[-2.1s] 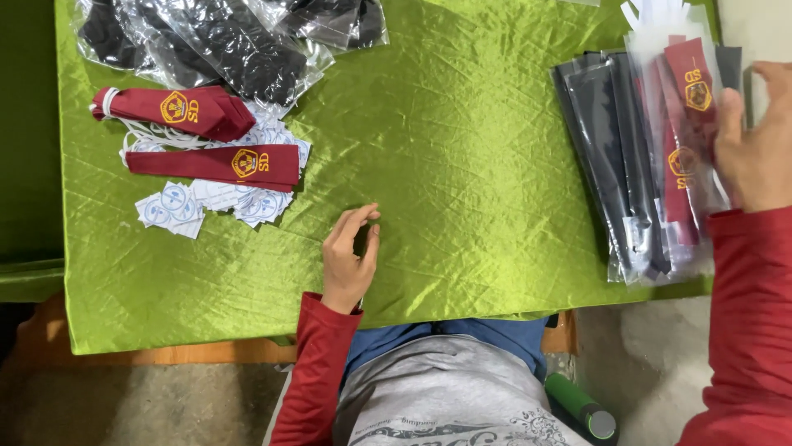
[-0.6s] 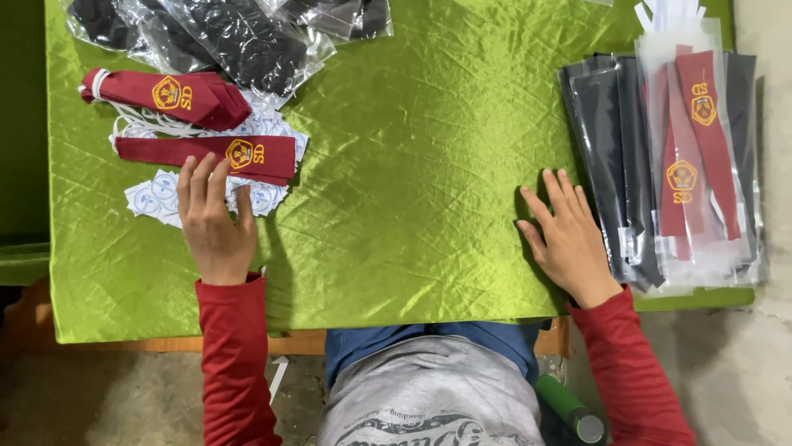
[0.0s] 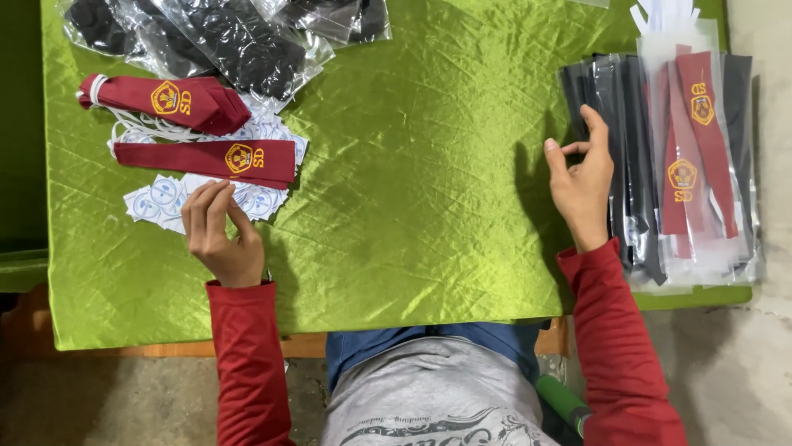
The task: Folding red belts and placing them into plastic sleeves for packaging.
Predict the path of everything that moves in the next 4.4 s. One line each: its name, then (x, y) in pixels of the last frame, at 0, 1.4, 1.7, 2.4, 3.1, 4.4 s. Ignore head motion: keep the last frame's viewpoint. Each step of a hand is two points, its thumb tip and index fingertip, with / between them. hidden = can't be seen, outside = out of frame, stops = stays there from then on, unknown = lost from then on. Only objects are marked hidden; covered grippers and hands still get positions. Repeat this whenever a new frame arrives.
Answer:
red SD tie with white elastic loop: (208, 157) (190, 155) (239, 157) (392, 164) (456, 120) (453, 116)
left hand: (227, 198)/(234, 186) (71, 166)/(64, 171) unknown
right hand: (554, 143)/(585, 111) (493, 166)/(505, 180) (492, 167)/(500, 176) (473, 198)/(473, 207) (534, 100)/(544, 80) (529, 109)/(531, 97)

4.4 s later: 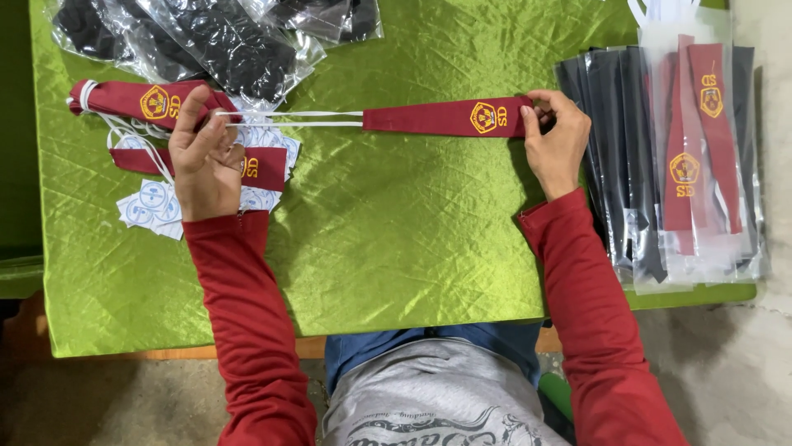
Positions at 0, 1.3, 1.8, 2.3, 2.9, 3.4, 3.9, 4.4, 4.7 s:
left hand: (217, 118)/(204, 91) (235, 110)/(213, 93) (219, 108)/(220, 107) (221, 120)/(228, 121) (403, 188)/(360, 167) (352, 145)/(345, 130) (264, 116)/(241, 91) (263, 126)/(244, 96) (241, 119)/(242, 117)

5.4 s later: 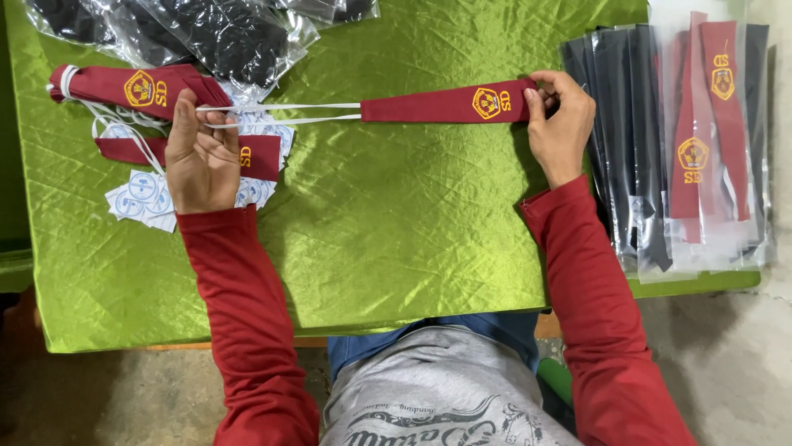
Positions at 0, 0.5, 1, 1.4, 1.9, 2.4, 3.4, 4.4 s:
left hand: (183, 103)/(189, 95) (190, 106)/(189, 85) (189, 102)/(188, 86) (238, 107)/(225, 101) (212, 115)/(224, 119) (196, 111)/(206, 128) (240, 108)/(235, 115) (225, 90)/(230, 94)

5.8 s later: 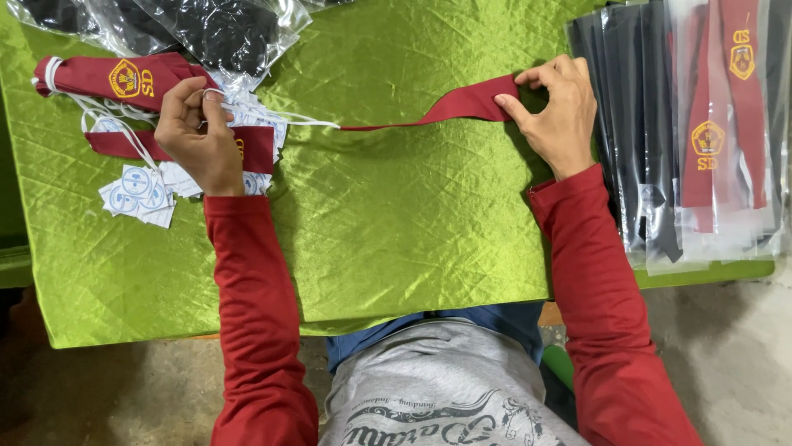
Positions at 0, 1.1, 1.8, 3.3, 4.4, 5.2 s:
red SD tie with white elastic loop: (443, 109) (442, 96) (444, 98) (459, 142) (467, 154) (464, 146)
left hand: (208, 90)/(206, 82) (219, 97)/(222, 97) (226, 88)/(226, 86) (450, 209)/(470, 160) (430, 227)/(427, 217) (429, 255)/(427, 242)
right hand: (496, 96)/(523, 78) (526, 87)/(531, 66) (530, 83)/(531, 76) (493, 166)/(486, 147) (485, 113)/(487, 107) (438, 177)/(447, 167)

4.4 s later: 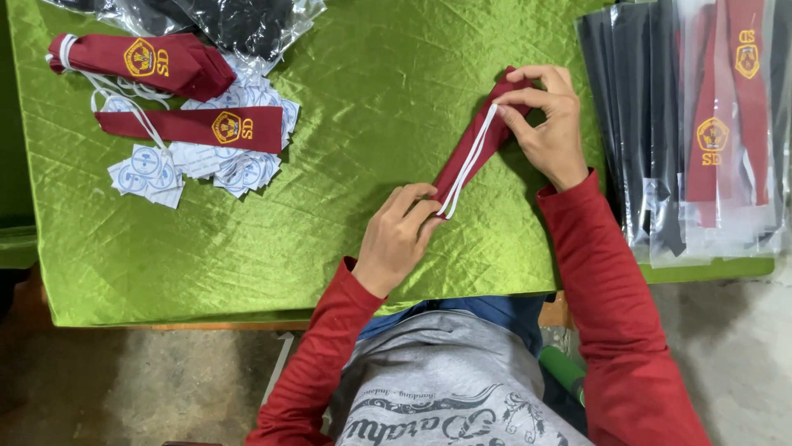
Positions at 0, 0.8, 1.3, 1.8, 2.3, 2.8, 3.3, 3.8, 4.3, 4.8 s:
red SD tie with white elastic loop: (476, 146) (475, 138) (466, 146) (463, 138) (460, 141) (464, 139) (460, 137) (461, 145) stops
left hand: (438, 218)/(436, 207) (436, 245)/(435, 232) (432, 241)/(427, 225) (433, 239)/(425, 216) (432, 235)/(414, 205) (431, 237)/(414, 206) (431, 237)/(412, 204) (427, 236)/(415, 207) (423, 238)/(415, 217) (390, 233)/(404, 228)
right hand: (495, 107)/(498, 101) (447, 169)/(457, 159) (473, 138)/(465, 132) (451, 148)/(457, 150) (478, 127)/(482, 127) (446, 155)/(443, 154) (456, 148)/(459, 140) (458, 131)/(464, 120) (452, 184)/(444, 180) (410, 225)/(405, 216)

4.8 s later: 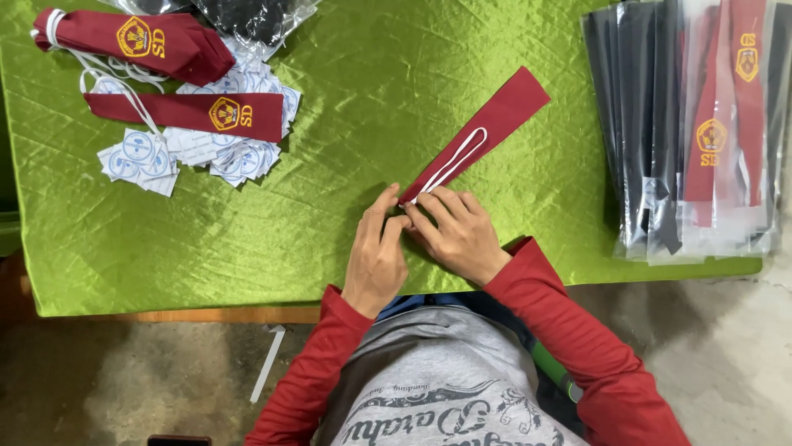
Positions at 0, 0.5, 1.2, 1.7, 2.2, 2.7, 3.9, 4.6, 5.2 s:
red SD tie with white elastic loop: (473, 138) (464, 139) (477, 143) (483, 147) (485, 154) (501, 214) (527, 214) (532, 220) (503, 142)
left hand: (394, 226)/(408, 220) (385, 222)/(409, 197) (436, 210)/(454, 205) (452, 224)/(457, 222) (481, 220)/(491, 201) (496, 216)/(518, 180) (496, 232)/(512, 218) (503, 249)/(499, 253) (471, 194)/(480, 184)
right hand: (415, 217)/(409, 208) (413, 213)/(415, 205) (445, 223)/(444, 213) (468, 234)/(453, 223) (486, 213)/(479, 222) (532, 203)/(528, 206) (566, 167)/(570, 171) (601, 145)/(605, 149) (571, 29)/(574, 25)

